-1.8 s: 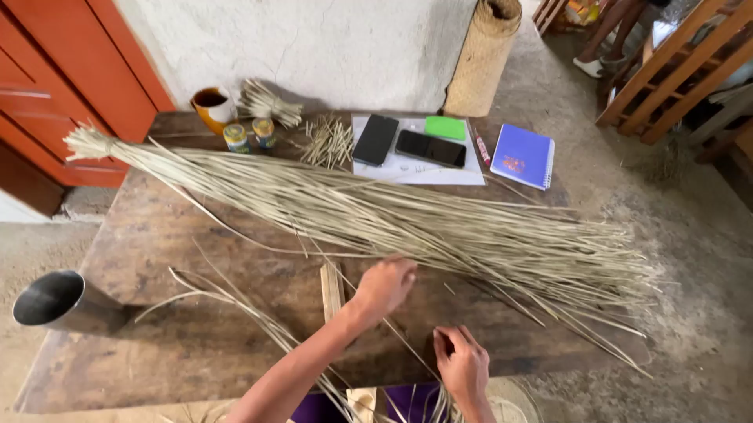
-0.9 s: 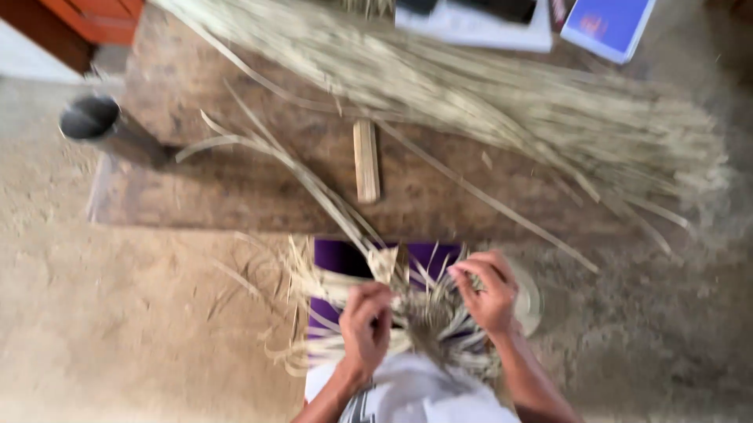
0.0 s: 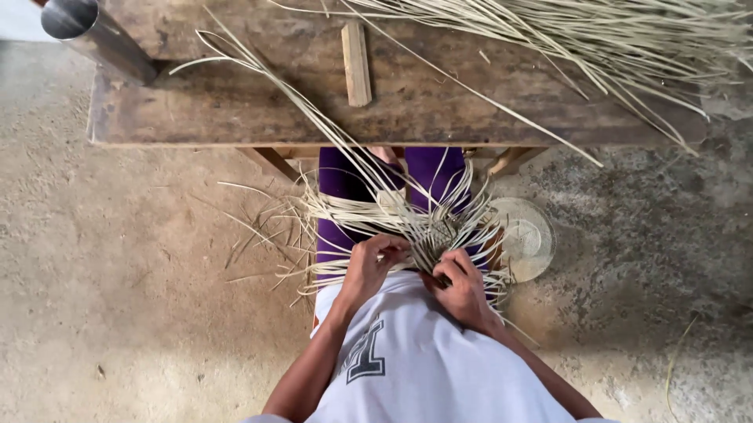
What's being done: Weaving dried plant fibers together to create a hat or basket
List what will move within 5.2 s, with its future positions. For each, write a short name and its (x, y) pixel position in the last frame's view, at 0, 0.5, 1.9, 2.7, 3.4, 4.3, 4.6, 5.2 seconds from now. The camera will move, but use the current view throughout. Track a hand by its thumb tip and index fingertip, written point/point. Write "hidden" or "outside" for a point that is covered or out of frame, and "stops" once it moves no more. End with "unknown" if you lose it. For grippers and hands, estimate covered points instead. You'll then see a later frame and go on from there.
left hand: (412, 256)/(413, 250) (411, 242)/(406, 242) (420, 256)/(406, 257) (422, 257)/(417, 257) (422, 239)/(421, 245) (432, 240)/(425, 246) (425, 245)/(415, 253) (422, 241)/(404, 256)
right hand: (421, 271)/(438, 278) (423, 278)/(435, 281) (422, 280)/(435, 286) (424, 271)/(431, 281) (432, 253)/(436, 260) (436, 232)/(434, 238) (399, 265)/(405, 266) (487, 101)/(529, 32)

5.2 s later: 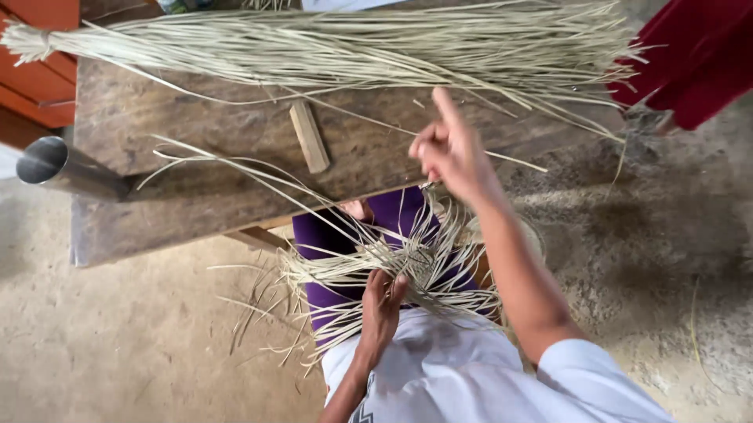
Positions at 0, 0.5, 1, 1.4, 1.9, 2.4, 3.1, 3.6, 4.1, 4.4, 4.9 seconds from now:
left hand: (404, 276)/(392, 294) (462, 366)/(469, 342) (465, 347)/(462, 333) (379, 283)/(386, 290) (398, 263)/(394, 298) (403, 272)/(411, 289) (390, 281)/(384, 288) (397, 279)/(395, 292) stops
right hand: (420, 143)/(437, 82) (411, 330)/(420, 337) (410, 339)/(410, 334) (407, 326)/(398, 315) (415, 288)/(425, 289) (415, 289)/(420, 289) (418, 293)/(417, 287) (422, 295)/(417, 287) (427, 297)/(422, 291) stops

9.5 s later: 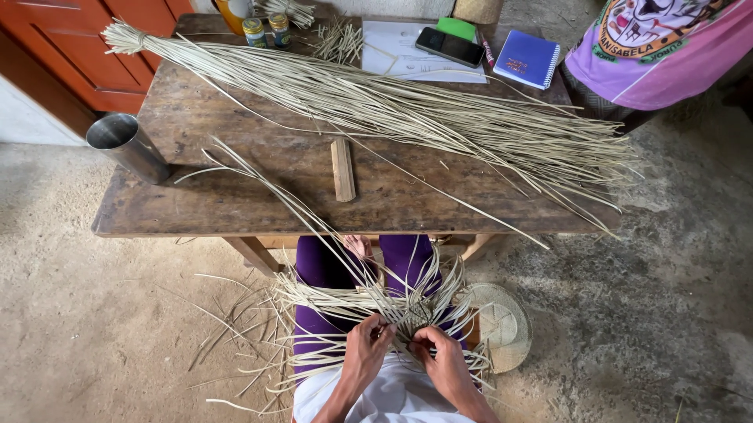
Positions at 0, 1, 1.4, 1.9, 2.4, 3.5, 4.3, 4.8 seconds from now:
partly woven straw piece: (409, 315) (406, 311) (395, 312) (387, 315) (400, 312) (400, 315) (398, 316) (395, 303)
left hand: (395, 325)/(391, 335) (391, 328)/(392, 335) (386, 330)/(389, 336) (383, 334)/(386, 337) (385, 326)/(391, 325) (389, 327)/(391, 324) (389, 330)/(389, 331) (386, 346)/(387, 332)
right hand: (415, 348)/(413, 343) (427, 326)/(430, 327) (401, 309)/(401, 310) (362, 307)/(369, 310) (400, 337)/(403, 338) (408, 338)/(408, 338) (401, 347)/(415, 352) (381, 308)/(375, 312)

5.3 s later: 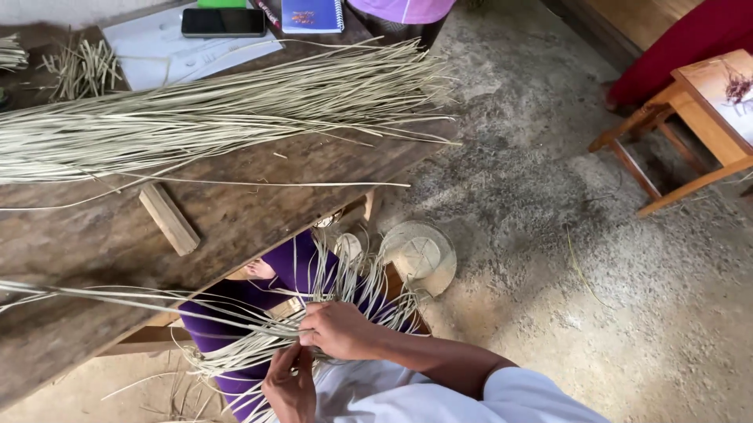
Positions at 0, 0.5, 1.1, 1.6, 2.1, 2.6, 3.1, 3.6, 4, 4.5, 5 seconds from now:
partly woven straw piece: (308, 320) (315, 318) (323, 322) (316, 323) (307, 329) (307, 331) (304, 330) (278, 328) (287, 329) (296, 324) (302, 330)
left hand: (307, 350)/(302, 340) (305, 350)/(303, 344) (307, 350)/(310, 349) (311, 354)/(312, 344) (302, 343)/(307, 352) (295, 347)/(304, 358) (297, 351)/(302, 354) (297, 344)/(295, 339) (296, 344)/(299, 355) (294, 348)/(290, 365) (296, 343)/(305, 355)
right hand: (303, 341)/(305, 337) (308, 357)/(310, 348) (326, 397)/(325, 387) (345, 343)/(346, 350) (326, 348)/(329, 346) (333, 350)/(338, 352) (309, 360)/(313, 367) (275, 339)/(285, 348) (293, 339)/(292, 335) (322, 344)/(322, 340) (326, 345)/(340, 349)

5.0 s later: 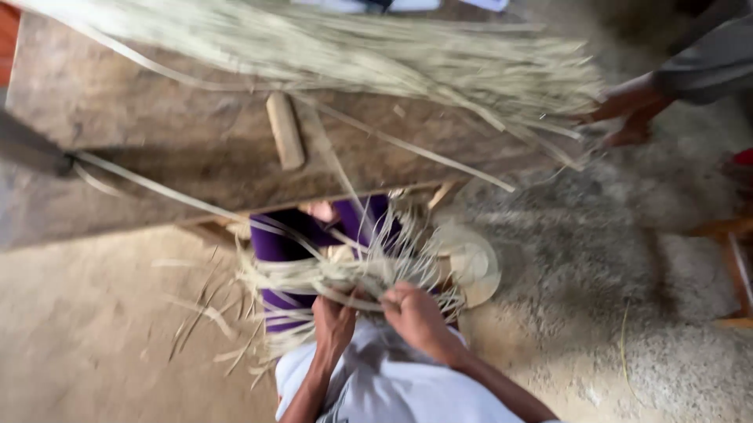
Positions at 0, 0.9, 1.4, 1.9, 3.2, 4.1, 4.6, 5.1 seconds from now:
right hand: (383, 302)/(393, 312) (382, 305)/(381, 307) (388, 309)/(392, 312) (381, 302)/(396, 312) (384, 301)/(383, 298) (377, 298)/(381, 304) (366, 287)/(374, 287) (372, 307)/(382, 298)

